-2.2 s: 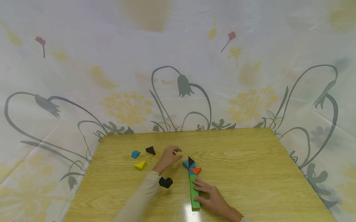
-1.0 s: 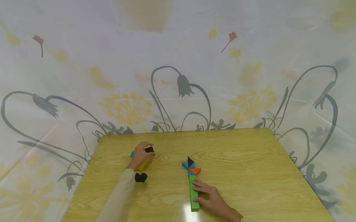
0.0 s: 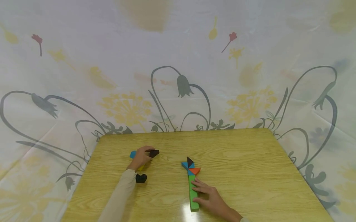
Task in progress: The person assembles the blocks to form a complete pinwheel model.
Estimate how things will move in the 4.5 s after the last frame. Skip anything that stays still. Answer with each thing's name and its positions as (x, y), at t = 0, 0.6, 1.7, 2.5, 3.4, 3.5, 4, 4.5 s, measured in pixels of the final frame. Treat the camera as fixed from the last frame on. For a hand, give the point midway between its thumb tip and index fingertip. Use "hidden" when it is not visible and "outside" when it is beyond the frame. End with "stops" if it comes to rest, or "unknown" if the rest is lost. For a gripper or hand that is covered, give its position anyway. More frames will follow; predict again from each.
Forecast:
dark brown triangular block: (154, 153) (157, 154) (173, 165) (178, 167) (182, 167) stops
left hand: (156, 153) (160, 154) (174, 164) (178, 166) (183, 165) (183, 165) (184, 165) (177, 158)

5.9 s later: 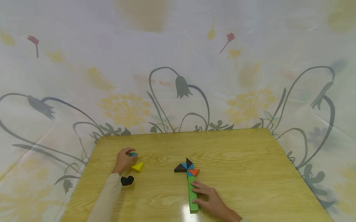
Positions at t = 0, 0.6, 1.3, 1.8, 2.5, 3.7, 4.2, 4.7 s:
small blue triangular block: (132, 155) (128, 155) (131, 156) (140, 160) (156, 167) (174, 171) (180, 174) (182, 174)
left hand: (138, 153) (133, 154) (135, 155) (142, 159) (159, 165) (175, 170) (181, 174) (183, 175)

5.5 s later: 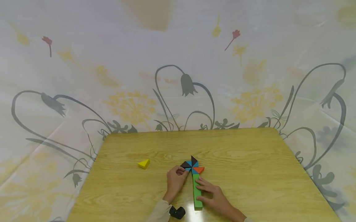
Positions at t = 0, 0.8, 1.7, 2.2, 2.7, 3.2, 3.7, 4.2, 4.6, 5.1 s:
yellow triangular block: (144, 163) (144, 163) (144, 163) (144, 163) (145, 164) (147, 163) (148, 164) (152, 168) (151, 172) (156, 174)
left hand: (188, 170) (186, 168) (157, 157) (148, 159) (148, 163) (149, 163) (152, 164) (157, 168) (158, 170) (158, 174)

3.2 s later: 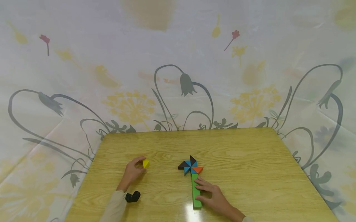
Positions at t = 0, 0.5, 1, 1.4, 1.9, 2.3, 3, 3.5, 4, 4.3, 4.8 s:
yellow triangular block: (146, 163) (148, 164) (151, 168) (150, 172) (155, 174) (159, 176) (174, 180) (181, 181) (185, 178) (186, 177) (187, 176)
left hand: (148, 163) (151, 164) (156, 168) (157, 170) (157, 174) (162, 176) (176, 180) (183, 182) (186, 179) stops

